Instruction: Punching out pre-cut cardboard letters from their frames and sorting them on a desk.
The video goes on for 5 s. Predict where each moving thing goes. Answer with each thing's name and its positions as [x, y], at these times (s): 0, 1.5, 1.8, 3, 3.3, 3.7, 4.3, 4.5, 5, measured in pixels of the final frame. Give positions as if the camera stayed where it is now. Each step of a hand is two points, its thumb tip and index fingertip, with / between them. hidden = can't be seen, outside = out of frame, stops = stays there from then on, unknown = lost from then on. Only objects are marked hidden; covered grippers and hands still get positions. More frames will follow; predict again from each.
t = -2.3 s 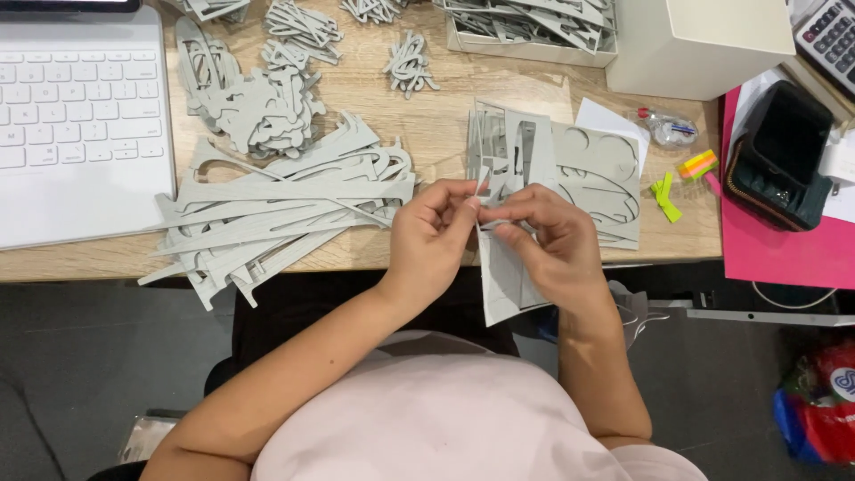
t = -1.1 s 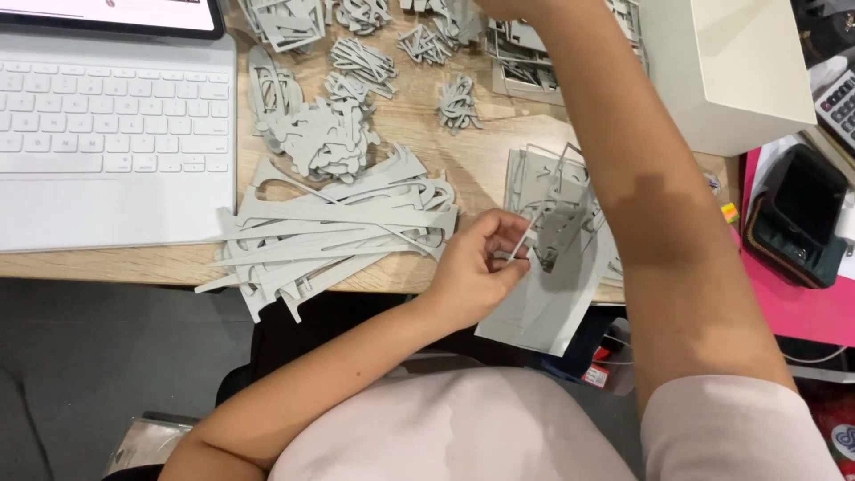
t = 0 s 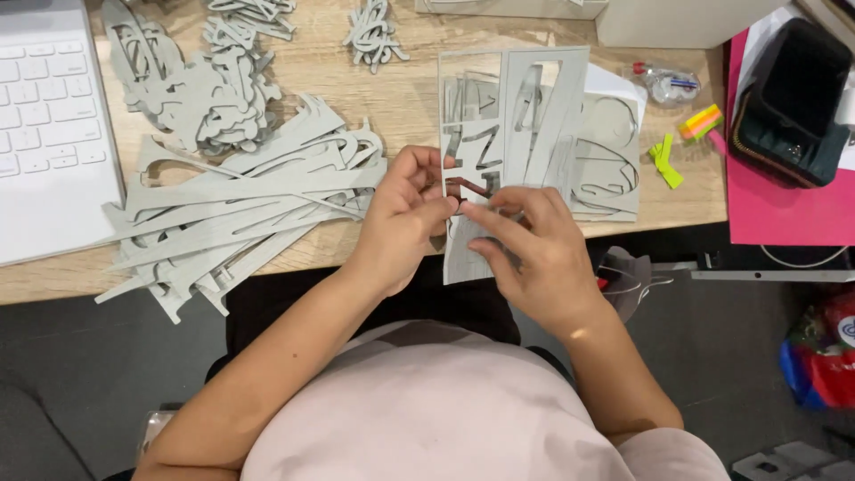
grey cardboard sheet with Z-shaped and long cut-outs: [508, 167] [523, 210] [529, 220] [532, 226] [528, 230] [521, 254] [508, 249] [505, 246] [524, 246]
broad curvy grey cardboard cut-out: hidden hidden hidden [489, 220] [483, 216] [481, 229] [312, 96] [229, 87] [211, 99]
left hand: [450, 201]/[446, 167] [464, 217]/[465, 202] [473, 218]/[474, 198] [458, 234]/[473, 175] [455, 233]/[477, 172] [468, 227]/[482, 186] [465, 204]/[477, 210] [472, 203]/[484, 201] [455, 205]/[471, 206]
right hand: [472, 237]/[467, 208] [494, 252]/[494, 219] [495, 240]/[487, 232] [500, 221]/[494, 206] [480, 232]/[471, 216] [478, 256]/[467, 262] [327, 90]/[315, 54] [237, 61]/[210, 19] [704, 70]/[677, 89]

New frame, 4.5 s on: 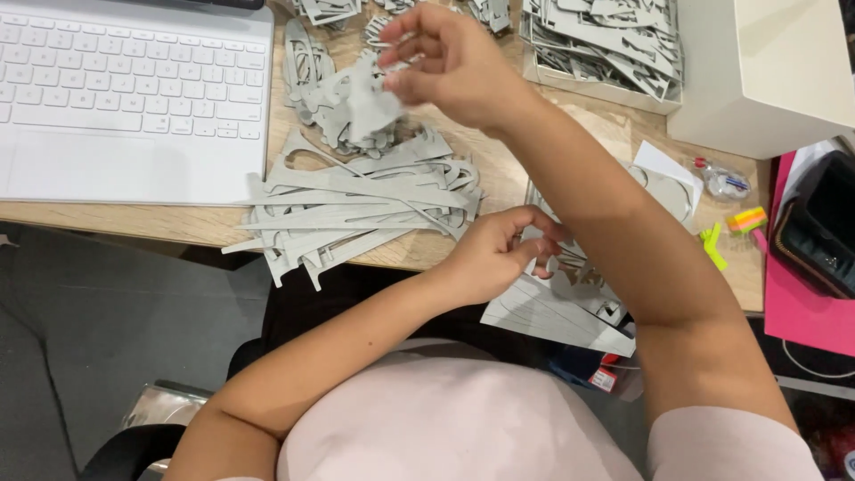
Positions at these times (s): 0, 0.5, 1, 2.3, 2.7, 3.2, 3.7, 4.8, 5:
grey cardboard sheet with Z-shaped and long cut-outs: [572, 285] [597, 286] [633, 267] [599, 267] [599, 210] [593, 205] [589, 201] [566, 226] [570, 225]
broad curvy grey cardboard cut-out: [370, 102] [352, 106] stops
small Z-shaped grey cardboard piece: hidden hidden hidden hidden hidden [537, 227] [564, 215] [493, 11] [509, 10]
left hand: [548, 241]/[559, 241] [540, 238]/[554, 241] [546, 232]/[551, 222] [560, 246]/[555, 250] [534, 242]/[530, 219] [527, 237]/[534, 220] [521, 228]/[539, 208] [515, 245]/[533, 192] [520, 244]/[539, 193]
right hand: [395, 84]/[386, 48] [778, 171]/[751, 181] [594, 305]/[579, 288] [585, 219]/[571, 216] [550, 237]/[550, 229] [540, 228]/[545, 217] [580, 205]/[575, 211] [487, 13]/[487, 2] [509, 3]/outside

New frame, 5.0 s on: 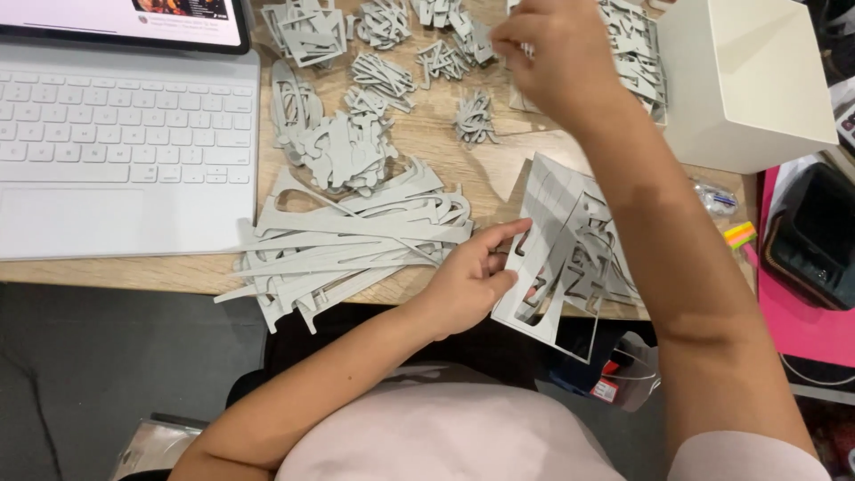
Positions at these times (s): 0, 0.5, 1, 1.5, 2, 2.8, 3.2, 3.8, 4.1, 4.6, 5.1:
grey cardboard sheet with Z-shaped and long cut-outs: [564, 254] [555, 258] [556, 254] [567, 235] [573, 254] [556, 280] [561, 282] [549, 306] [545, 300] [549, 307] [545, 310]
left hand: [515, 275]/[531, 223] [514, 272]/[529, 221] [512, 275]/[529, 222] [512, 273]/[525, 217] [534, 257]/[542, 243] [531, 268]/[540, 258] [531, 285]/[552, 237] [535, 259]/[537, 237] [537, 272]/[525, 233] [534, 270]/[520, 238] [506, 242]/[517, 252]
right hand: [493, 40]/[489, 37] [422, 84]/[432, 48] [461, 64]/[476, 73] [644, 215]/[658, 196] [613, 253]/[644, 219] [553, 242]/[548, 242] [616, 203]/[604, 207] [560, 252]/[547, 248] [536, 243]/[534, 230] [524, 254]/[517, 241] [527, 251]/[523, 254]

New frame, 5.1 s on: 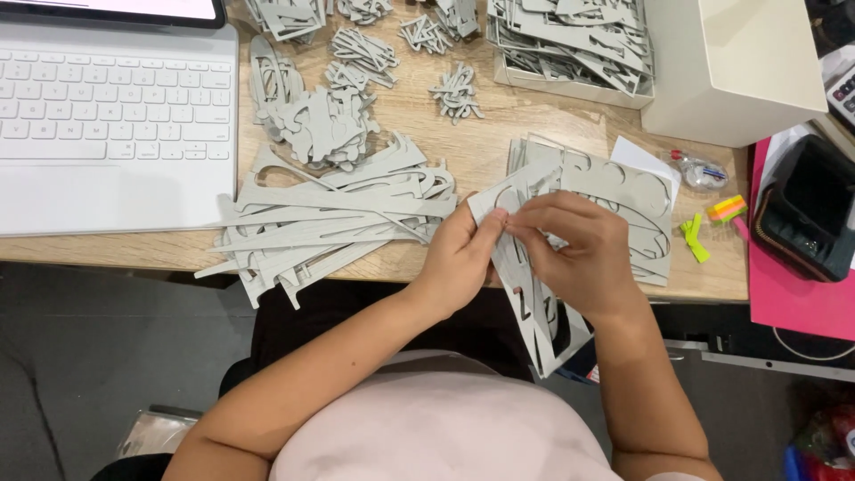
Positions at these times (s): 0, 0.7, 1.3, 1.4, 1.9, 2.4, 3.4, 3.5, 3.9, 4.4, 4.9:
grey cardboard sheet with Z-shaped and long cut-outs: [529, 278] [536, 253] [547, 220] [547, 221] [560, 216] [551, 234] [530, 266] [526, 268] [532, 275] [562, 226] [559, 220]
long tapered grey cardboard piece with hooked end: hidden hidden hidden hidden hidden hidden [525, 246] [523, 261] [550, 291] [580, 205] [558, 179]
small narrow grey cardboard piece: [510, 214] [366, 18] hidden hidden hidden hidden hidden hidden hidden hidden hidden
left hand: [490, 211]/[502, 221] [511, 234]/[512, 199] [508, 236]/[517, 211] [505, 235]/[514, 212] [513, 247]/[516, 234] [503, 227]/[513, 243] [510, 233]/[502, 202] [510, 230]/[505, 208] [532, 227]/[530, 196] [534, 238]/[528, 236] [541, 227]/[528, 232]
right hand: [511, 219]/[506, 221] [366, 13]/[386, 28] [526, 249]/[521, 229] [518, 253]/[523, 218] [522, 225]/[528, 223] [521, 250]/[532, 255] [555, 242]/[542, 216] [534, 262]/[554, 203] [557, 262]/[575, 246] [618, 171]/[627, 176] [583, 235]/[593, 185]

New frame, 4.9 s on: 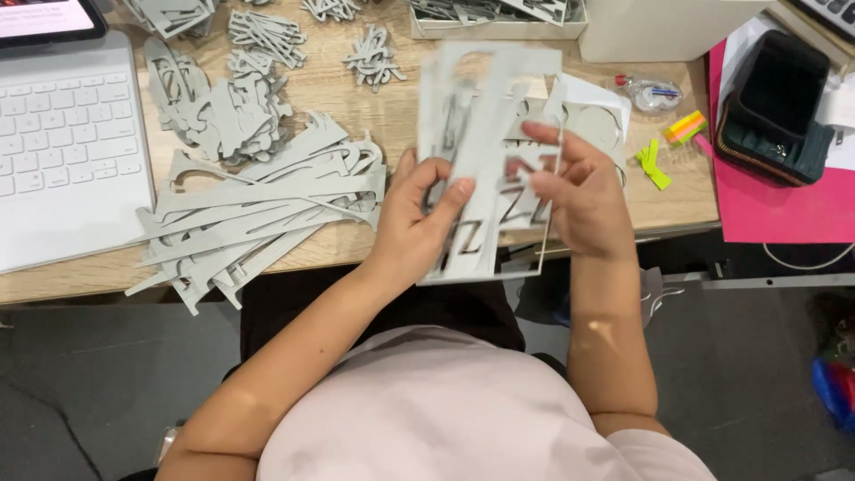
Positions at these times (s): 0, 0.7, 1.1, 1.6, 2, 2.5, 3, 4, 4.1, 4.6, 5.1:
grey cardboard sheet with Z-shaped and long cut-outs: [492, 171] [502, 158] [518, 161] [507, 154] [506, 154] [498, 157] [493, 167] [530, 148] [526, 140] [521, 128] [514, 154]
long tapered grey cardboard piece with hooked end: [478, 127] [462, 113] [476, 98] [467, 103] [488, 113] [476, 106] [457, 92] [397, 170] [397, 184] [416, 200] [305, 209]
left hand: [470, 181]/[461, 189] [475, 198]/[459, 178] [484, 240]/[476, 188] [483, 208]/[454, 196] [493, 204]/[472, 194] [484, 186]/[474, 186] [464, 174]/[466, 183] [504, 208]/[507, 198] [499, 207]/[498, 191] [466, 238]/[480, 231] [339, 208]/[366, 235]
right hand: [519, 181]/[526, 127] [540, 148]/[545, 137] [549, 149]/[560, 117] [499, 189]/[544, 114] [500, 179]/[527, 154] [541, 178]/[575, 137] [505, 234]/[550, 184] [558, 221]/[629, 155] [539, 223]/[607, 154] [590, 189]/[627, 145] [583, 180]/[614, 136]

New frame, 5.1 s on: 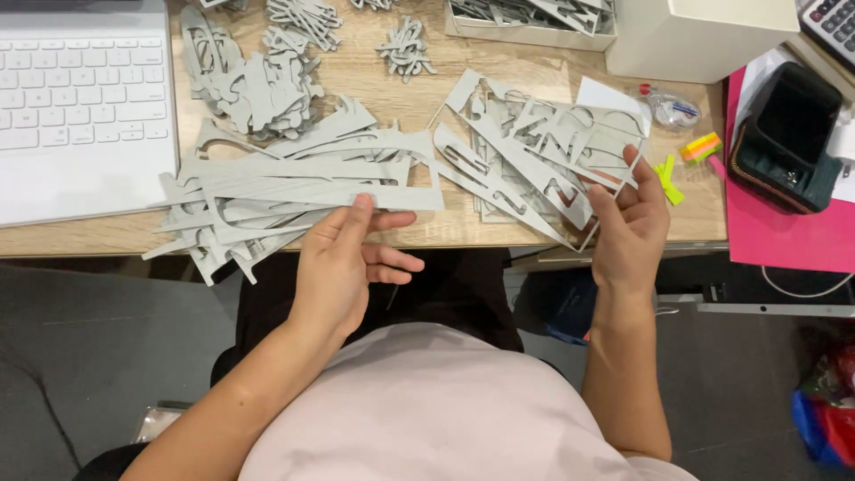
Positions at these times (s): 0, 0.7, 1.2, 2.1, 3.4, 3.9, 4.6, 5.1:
grey cardboard sheet with Z-shaped and long cut-outs: [532, 160] [555, 19] hidden hidden hidden hidden hidden hidden
long tapered grey cardboard piece with hooked end: [334, 192] [329, 197] [350, 192] [340, 185] [310, 190] stops
grey cardboard sheet with oval holes: [568, 163] [568, 163] [568, 163] [570, 161] [512, 156] [517, 157] [523, 164] [528, 170]
left hand: [363, 195]/[387, 224] [424, 287]/[441, 252] [384, 237]/[373, 182] [441, 208]/[434, 190] [485, 162]/[489, 160] [484, 158]/[482, 162] [489, 162]/[494, 163] [496, 165]/[506, 162]
right hand: [599, 190]/[632, 150] [740, 58]/outside unknown

